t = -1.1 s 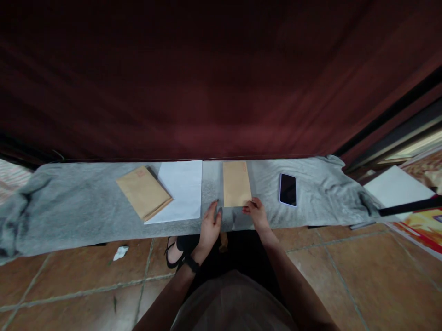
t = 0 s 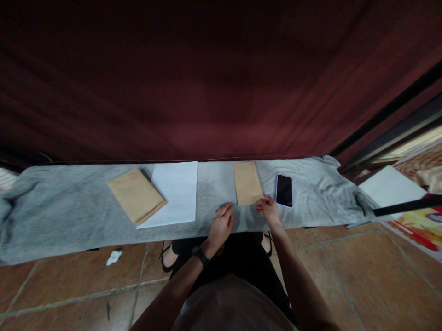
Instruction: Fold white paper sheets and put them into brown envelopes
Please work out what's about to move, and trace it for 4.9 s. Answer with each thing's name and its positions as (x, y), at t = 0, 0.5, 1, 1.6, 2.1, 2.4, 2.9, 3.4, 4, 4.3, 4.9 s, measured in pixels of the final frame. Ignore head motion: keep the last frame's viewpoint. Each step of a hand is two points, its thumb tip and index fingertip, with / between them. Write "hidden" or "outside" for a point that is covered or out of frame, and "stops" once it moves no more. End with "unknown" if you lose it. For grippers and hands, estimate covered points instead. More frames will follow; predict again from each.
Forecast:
left hand: (230, 217)/(236, 207) (220, 226)/(227, 217) (202, 226)/(206, 215) (227, 223)/(232, 211) (195, 221)/(188, 210) (192, 222)/(188, 213) (183, 222)/(183, 214) (183, 226)/(184, 217) (178, 222)/(182, 220) (174, 220)/(177, 220) (180, 219)/(183, 221)
right hand: (259, 198)/(260, 199) (257, 200)/(258, 193) (239, 200)/(241, 190) (260, 194)/(263, 192) (254, 193)/(258, 188) (210, 207)/(207, 205) (191, 201)/(193, 197) (191, 199)/(192, 200) (195, 197)/(194, 202) (192, 198)/(192, 199) (191, 194)/(190, 200)

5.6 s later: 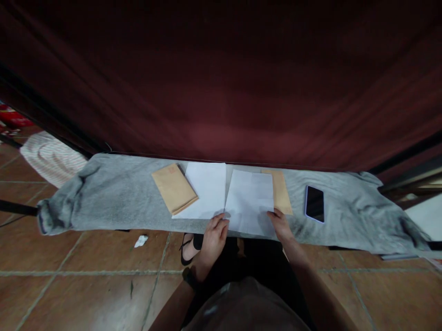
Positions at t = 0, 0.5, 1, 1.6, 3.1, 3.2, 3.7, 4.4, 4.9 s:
left hand: (226, 226)/(230, 224) (239, 228)/(242, 221) (249, 202)/(245, 190) (252, 190)/(252, 180) (247, 221)/(245, 205) (247, 223)/(244, 208) (247, 234)/(249, 220) (253, 227)/(250, 212) (249, 194)/(250, 185)
right hand: (266, 210)/(265, 213) (272, 209)/(273, 203) (254, 203)/(255, 192) (256, 187)/(256, 179) (262, 223)/(264, 208) (265, 225)/(267, 210) (267, 235)/(266, 219) (264, 233)/(260, 219) (252, 194)/(251, 185)

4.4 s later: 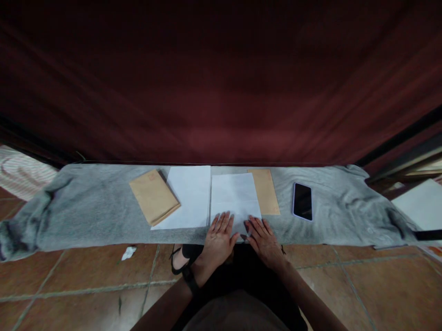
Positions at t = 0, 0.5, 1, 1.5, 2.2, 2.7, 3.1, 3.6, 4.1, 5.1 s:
white paper sheet: (235, 201) (235, 205) (235, 205) (235, 207) (233, 215) (234, 219) (235, 212) (234, 205) stops
left hand: (237, 233)/(235, 217) (235, 197)/(236, 187) (230, 192)/(226, 182) (226, 244)/(228, 225) (209, 247)/(220, 238) (208, 244)/(221, 240) (215, 230)/(218, 229) (215, 211)/(213, 218) (213, 210)/(211, 212) (215, 208)/(213, 209)
right hand: (250, 238)/(246, 223) (237, 198)/(237, 188) (249, 193)/(252, 182) (255, 235)/(252, 219) (267, 243)/(252, 238) (266, 241)/(254, 234) (261, 230)/(256, 227) (256, 211)/(257, 201) (257, 210)/(258, 200) (239, 214)/(240, 201)

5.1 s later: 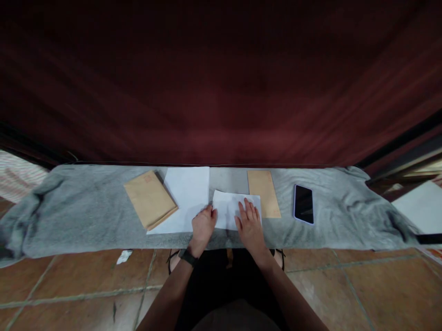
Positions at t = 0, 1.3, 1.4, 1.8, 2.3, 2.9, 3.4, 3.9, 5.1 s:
left hand: (214, 211)/(212, 212) (230, 214)/(228, 200) (229, 214)/(228, 201) (230, 214)/(225, 200) (228, 226)/(222, 213) (215, 212)/(215, 208) (210, 206)/(216, 202) (210, 208)/(213, 205) (205, 217)/(204, 214)
right hand: (239, 218)/(240, 204) (234, 212)/(236, 199) (233, 211)/(235, 198) (249, 219)/(255, 205) (253, 223)/(258, 208) (253, 222)/(258, 208) (252, 223)/(258, 209) (252, 223)/(258, 209) (227, 228)/(227, 214)

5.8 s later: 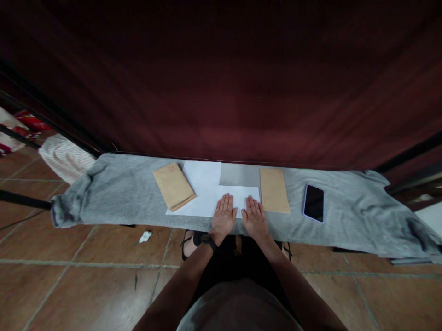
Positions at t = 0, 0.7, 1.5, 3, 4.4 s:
left hand: (235, 210)/(232, 197) (235, 201)/(233, 189) (234, 223)/(234, 209) (239, 204)/(238, 193) (233, 230)/(230, 212)
right hand: (244, 213)/(247, 200) (239, 200)/(241, 189) (241, 225)/(242, 210) (250, 227)/(252, 214) (243, 229)/(246, 214)

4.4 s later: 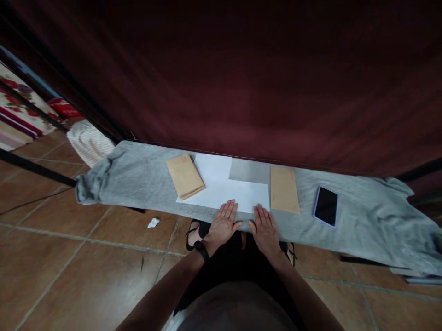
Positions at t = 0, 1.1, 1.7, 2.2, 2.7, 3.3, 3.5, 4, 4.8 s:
white paper sheet: (247, 196) (247, 196) (247, 196) (247, 196) (247, 196) (248, 195) (250, 198) (259, 191) (249, 197)
left hand: (240, 223)/(238, 206) (235, 233)/(232, 211) (234, 232)/(229, 211) (250, 231)/(247, 211) (242, 223)/(238, 205) (241, 218)/(241, 202) (246, 217)/(249, 203) (248, 189)/(250, 190) (242, 196)/(240, 187)
right hand: (250, 223)/(254, 209) (260, 232)/(266, 216) (254, 229)/(258, 213) (258, 229)/(263, 214) (267, 216)/(268, 208) (263, 207)/(265, 213) (264, 213)/(264, 215) (286, 205)/(281, 201) (268, 211)/(267, 205)

